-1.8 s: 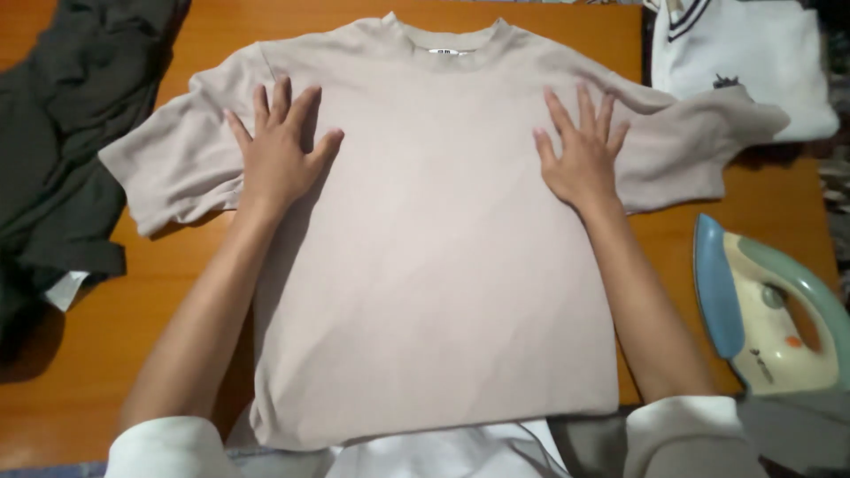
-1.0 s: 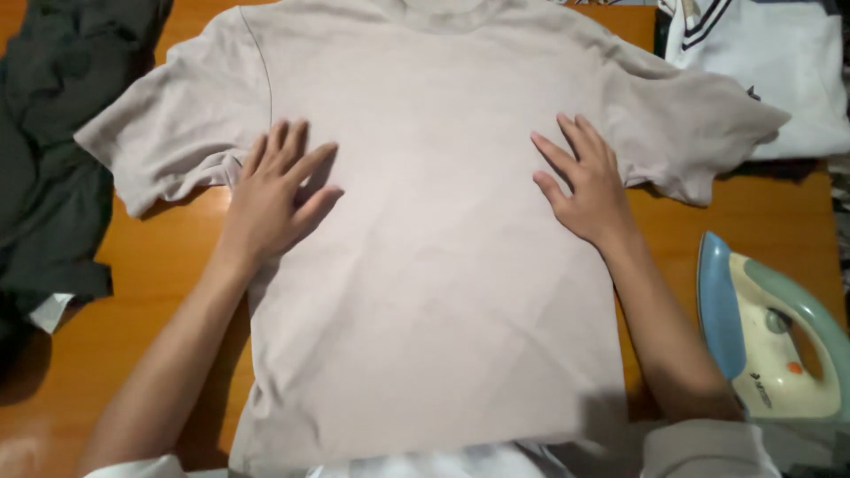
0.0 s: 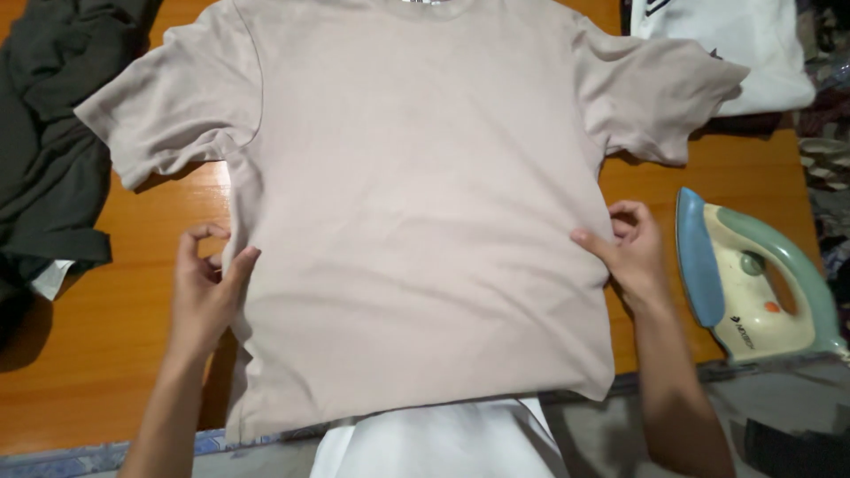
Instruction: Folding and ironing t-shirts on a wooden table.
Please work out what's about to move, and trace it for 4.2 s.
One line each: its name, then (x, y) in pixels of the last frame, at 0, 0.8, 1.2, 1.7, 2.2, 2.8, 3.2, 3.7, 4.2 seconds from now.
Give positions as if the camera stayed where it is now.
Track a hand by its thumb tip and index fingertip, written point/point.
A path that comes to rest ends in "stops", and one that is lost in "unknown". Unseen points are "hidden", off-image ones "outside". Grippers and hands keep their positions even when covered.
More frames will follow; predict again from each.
pale pink t-shirt: (422, 193) (423, 189) (437, 206) (432, 194) (414, 228) stops
blue, cream and green iron: (746, 275) (746, 275) (746, 275) (746, 275) (746, 275) (702, 270) (678, 224) (421, 165) (383, 209)
left hand: (251, 254)/(221, 234) (262, 365)/(208, 260) (256, 417)/(268, 323) (320, 188)/(296, 141) (330, 164)/(308, 117) (319, 138)/(309, 111) (306, 123)/(300, 105) (300, 123)/(287, 88) (296, 126)/(284, 87)
right hand: (577, 235)/(610, 210) (594, 333)/(609, 276) (602, 379)/(627, 319) (558, 217)/(561, 173) (609, 223)/(633, 188) (708, 250)/(742, 233) (668, 217)/(705, 163) (418, 167)/(407, 127) (388, 215)/(370, 176)

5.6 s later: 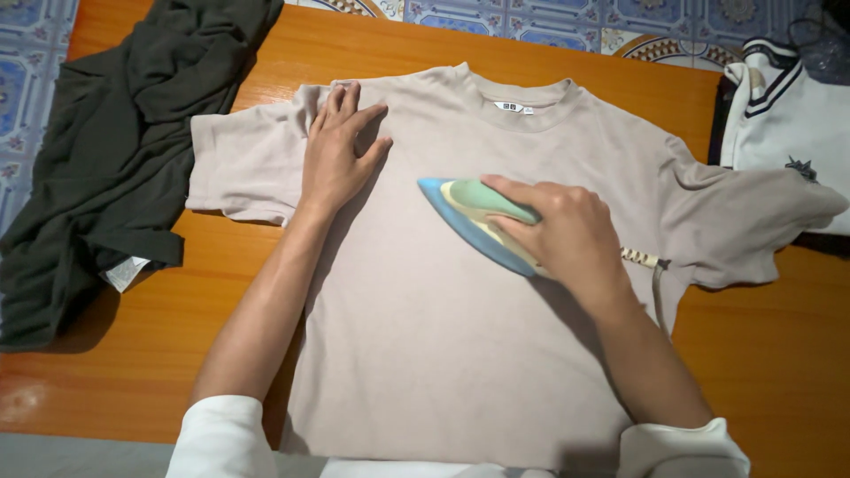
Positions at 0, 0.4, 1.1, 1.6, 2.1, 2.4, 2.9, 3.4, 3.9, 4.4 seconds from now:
blue, cream and green iron: (495, 223) (453, 286) (478, 201) (446, 246) (518, 194) (453, 266) (468, 222) (460, 238) (450, 252) (453, 253)
left hand: (386, 143)/(381, 108) (385, 143)/(380, 110) (384, 143)/(379, 109) (381, 144)/(376, 110) (382, 155)/(370, 104) (381, 158)/(369, 108) (378, 156)/(365, 106) (379, 155)/(365, 106) (379, 157)/(367, 108) (369, 146)/(368, 110)
right hand: (494, 225)/(487, 182) (444, 313)/(420, 271) (473, 201)/(462, 158) (445, 256)/(424, 221) (511, 190)/(504, 146) (445, 279)/(422, 245) (462, 225)/(453, 186) (456, 249)/(440, 214) (450, 263)/(432, 226) (449, 272)/(432, 237)

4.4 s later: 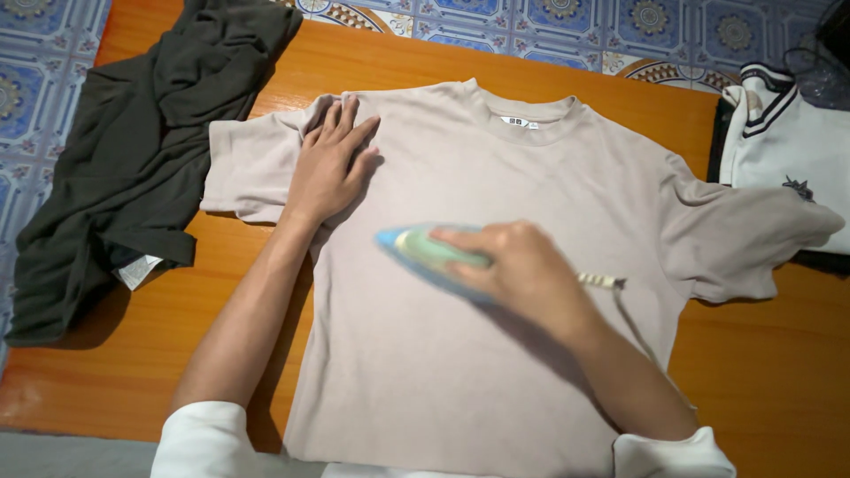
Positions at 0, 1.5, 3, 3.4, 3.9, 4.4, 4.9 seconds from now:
blue, cream and green iron: (456, 260) (457, 181) (434, 271) (443, 232) (419, 312) (423, 249) (424, 280)
left hand: (378, 156)/(378, 121) (370, 146)/(370, 113) (381, 155)/(366, 109) (379, 156)/(364, 109) stops
right hand: (452, 279)/(436, 244) (457, 179)/(447, 133) (434, 285)/(408, 250) (445, 239)/(425, 197) (421, 342)/(382, 310) (427, 262)/(402, 222) (421, 293)/(402, 255)

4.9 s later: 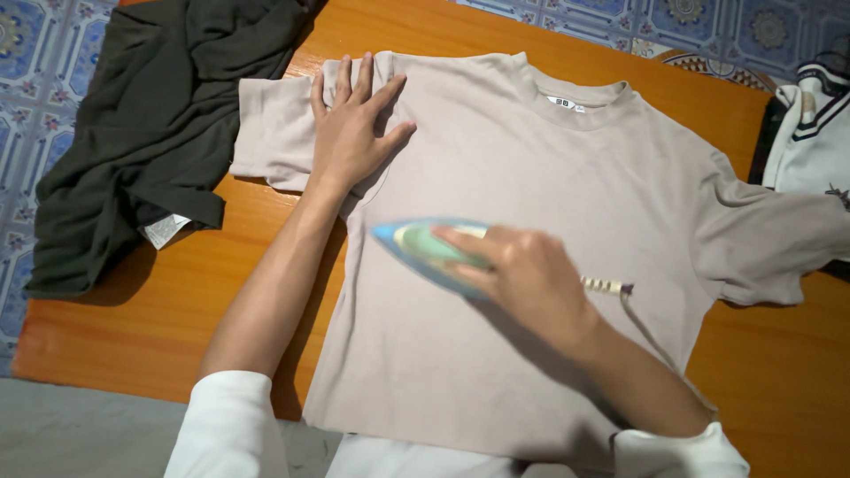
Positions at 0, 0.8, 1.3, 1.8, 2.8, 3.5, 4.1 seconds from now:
blue, cream and green iron: (458, 256) (472, 269) (481, 262) (529, 211) (554, 209) (554, 236) (588, 243)
right hand: (453, 270)/(438, 229) (471, 282)/(456, 239) (479, 278)/(462, 236) (528, 208)/(533, 172) (554, 203)/(561, 170) (556, 236)/(559, 199) (593, 245)/(598, 207)

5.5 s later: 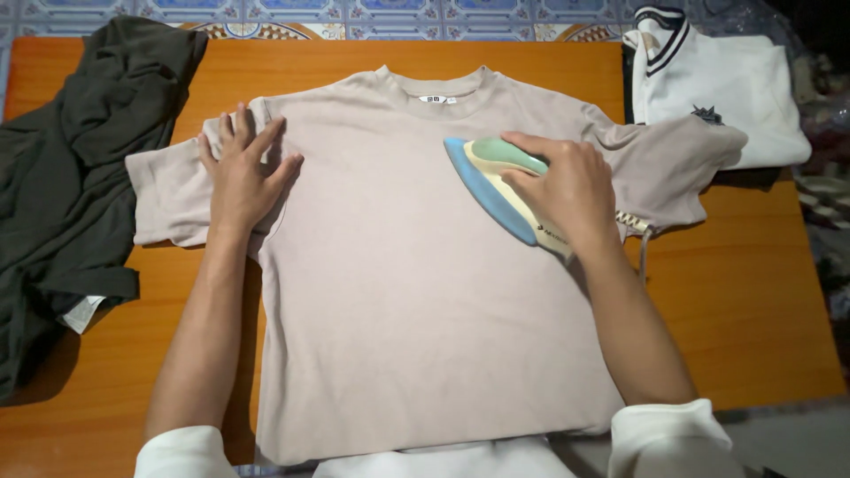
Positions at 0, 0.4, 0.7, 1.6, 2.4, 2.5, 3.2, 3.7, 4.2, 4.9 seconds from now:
blue, cream and green iron: (507, 186) (487, 237) (517, 190) (508, 189) (515, 207) (504, 229) (556, 197) (553, 171) (522, 209) (498, 248)
left hand: (302, 158)/(286, 119) (361, 184)/(362, 140) (386, 163)/(381, 126) stops
right hand: (509, 181)/(507, 141) (488, 234)/(478, 193) (516, 180)/(512, 145) (505, 180)/(499, 145) (511, 199)/(508, 164) (507, 229)/(501, 193) (554, 177)/(560, 139) (559, 146)/(561, 112) (521, 199)/(519, 164) (496, 247)/(490, 211)

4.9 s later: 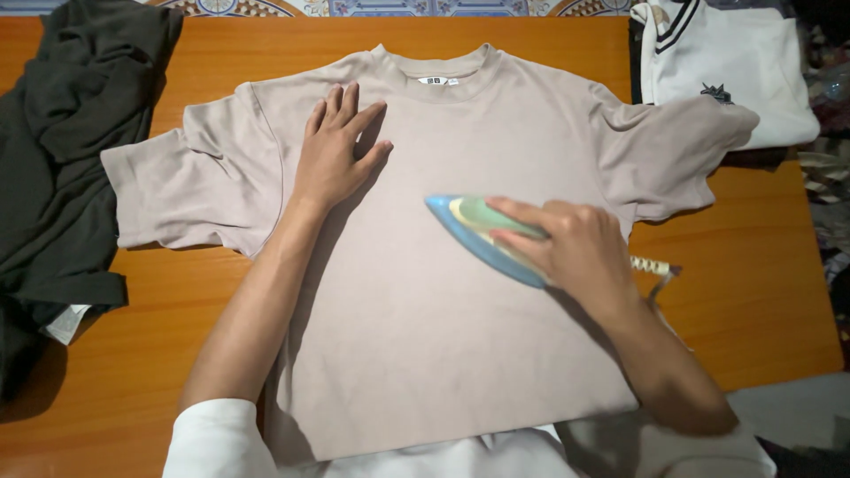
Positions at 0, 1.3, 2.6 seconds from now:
blue, cream and green iron: (502, 236) (490, 269) (493, 319)
right hand: (499, 236)/(494, 198) (487, 278)/(473, 243) (492, 342)/(462, 307)

